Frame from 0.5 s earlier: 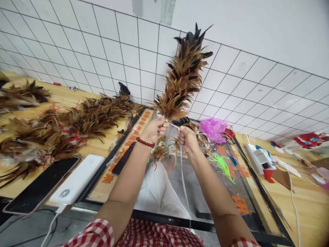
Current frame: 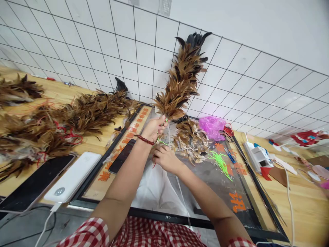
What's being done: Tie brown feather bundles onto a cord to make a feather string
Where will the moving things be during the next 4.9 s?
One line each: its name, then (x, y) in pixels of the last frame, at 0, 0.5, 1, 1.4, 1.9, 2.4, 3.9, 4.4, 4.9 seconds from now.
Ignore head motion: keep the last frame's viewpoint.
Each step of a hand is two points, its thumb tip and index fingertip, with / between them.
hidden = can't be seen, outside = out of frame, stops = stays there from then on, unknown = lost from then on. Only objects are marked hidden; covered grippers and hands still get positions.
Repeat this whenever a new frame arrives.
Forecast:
long brown feather string with black tip: (182, 79) (184, 80) (187, 80) (182, 74) (197, 74) (199, 83) (196, 59) (194, 68) (173, 74)
white cord: (179, 187) (179, 187) (179, 187) (179, 187) (179, 187) (195, 171) (206, 170) (193, 175) (171, 169)
brown feather bundle with red tie: (158, 152) (174, 123) (175, 118) (174, 117) hidden hidden hidden hidden hidden
left hand: (169, 115)/(167, 122) (164, 113)/(166, 124) (175, 117)/(175, 124) (175, 119)/(171, 124) (179, 122)/(176, 126) (173, 123)/(174, 126) (165, 117)/(160, 121) (172, 117)/(167, 123) (159, 113)/(161, 117)
right hand: (155, 163)/(153, 162) (176, 127)/(173, 127) (176, 120)/(176, 115) (177, 122)/(179, 120) (178, 122)/(178, 123) (183, 131)/(182, 136) (235, 198)/(233, 196) (180, 127)/(178, 134) (180, 134)/(178, 133)

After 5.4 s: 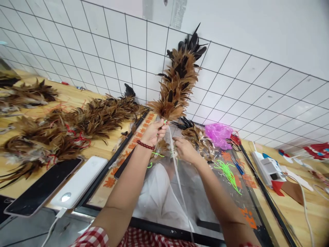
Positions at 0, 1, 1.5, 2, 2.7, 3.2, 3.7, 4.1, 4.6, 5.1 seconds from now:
long brown feather string with black tip: (178, 81) (189, 82) (184, 80) (229, 114) (219, 152) (227, 79) (195, 75) (193, 79) (179, 79) (183, 81)
white cord: (178, 177) (178, 177) (193, 183) (202, 182) (254, 193) (212, 189) (192, 173) (195, 173) (185, 191) (185, 191)
brown feather bundle with green tie: (171, 145) (178, 121) (177, 120) hidden hidden hidden hidden hidden hidden hidden
brown feather bundle with green tie: hidden hidden hidden hidden hidden hidden hidden hidden (161, 149) (164, 156)
left hand: (165, 119)/(168, 123) (179, 124)/(176, 127) (178, 125)/(173, 128) (185, 139)/(186, 138) (173, 146)/(176, 146) (175, 129)/(169, 131) (172, 122)/(167, 126) (169, 121)/(169, 125) (163, 117)/(161, 122) (169, 122)/(168, 124)
right hand: (176, 147)/(173, 146) (180, 124)/(175, 124) (185, 133)/(181, 137) (186, 124)/(186, 126) (248, 145)/(250, 146) (221, 176)/(215, 167) (185, 132)/(183, 137) (187, 133)/(185, 139) (152, 162)/(151, 163) (172, 164)/(165, 165)

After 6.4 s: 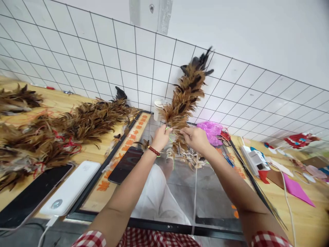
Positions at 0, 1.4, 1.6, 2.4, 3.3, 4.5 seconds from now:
long brown feather string with black tip: (188, 95) (219, 112) (194, 77) (181, 78) (172, 79) (183, 84)
white cord: (196, 180) (257, 191) (246, 188) (186, 176) (180, 179) (180, 179)
brown feather bundle with green tie: hidden hidden hidden (158, 147) (184, 137) (175, 125)
left hand: (171, 129)/(169, 132) (162, 136)/(160, 136) (165, 128)/(159, 131) (160, 121)/(160, 126) (161, 121)/(164, 124) (173, 124)/(170, 129)
right hand: (183, 132)/(181, 135) (237, 161)/(241, 165) unknown

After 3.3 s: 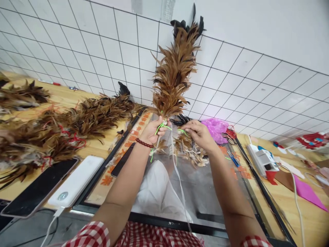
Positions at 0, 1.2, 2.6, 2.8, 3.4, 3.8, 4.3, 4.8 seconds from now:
long brown feather string with black tip: (175, 72) (187, 77) (203, 101) (212, 111) (234, 122) (208, 146) (236, 62) (184, 74)
white cord: (179, 178) (179, 178) (203, 178) (194, 180) (201, 177) (233, 186) (206, 188) (194, 177)
brown feather bundle with green tie: (187, 134) (178, 121) hidden hidden hidden hidden hidden hidden
left hand: (163, 117)/(167, 121) (176, 120)/(173, 125) (184, 135)/(183, 135) (188, 140)/(185, 142) (187, 139)/(186, 133) (167, 140)/(166, 139) (185, 130)/(180, 134) (170, 119)/(173, 124)
right hand: (186, 130)/(181, 131) (178, 120)/(179, 116) (187, 129)/(189, 129) (180, 132)/(182, 135) (181, 125)/(182, 126) (235, 132)/(240, 137) (202, 156)/(198, 145) (189, 135)/(186, 142)

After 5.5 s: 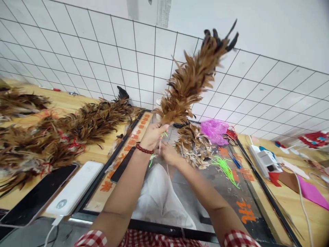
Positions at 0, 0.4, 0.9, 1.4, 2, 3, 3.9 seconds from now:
long brown feather string with black tip: (191, 79) (193, 90) (204, 94) (190, 82) (197, 88) (202, 85) (228, 127)
white cord: (170, 180) (170, 180) (170, 180) (197, 176) (190, 186) (202, 186) (206, 183)
brown feather bundle with green tie: (160, 150) (179, 153) (181, 128) (176, 127) (205, 131) (184, 129) hidden
left hand: (170, 124)/(167, 128) (167, 122)/(168, 126) (178, 126)/(179, 132) (175, 124)/(171, 131) (179, 127)/(183, 135) (184, 132)/(181, 137) (190, 146)/(191, 138)
right hand: (158, 156)/(156, 154) (187, 167)/(183, 168) (183, 131)/(180, 132) (204, 140)/(202, 142) (200, 134)/(200, 140) (193, 141)/(190, 146) (188, 131)/(188, 134)

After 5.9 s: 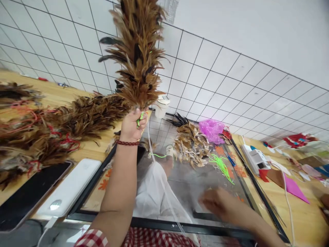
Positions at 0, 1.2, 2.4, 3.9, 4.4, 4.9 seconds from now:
long brown feather string with black tip: (138, 38) (182, 54) (186, 68) (214, 149) (191, 62) (192, 78)
white cord: (158, 175) (158, 175) (199, 172) hidden (207, 181) (186, 174)
brown feather bundle with green tie: (150, 147) (176, 113) (179, 115) hidden hidden hidden
left hand: (142, 107)/(147, 110) (172, 118)/(170, 123) (175, 123)/(170, 128) (168, 146)/(168, 145) (165, 121)/(161, 123) (175, 122)/(177, 127)
right hand: (202, 203)/(202, 209) (173, 118)/(179, 123) (186, 130)/(183, 133) unknown

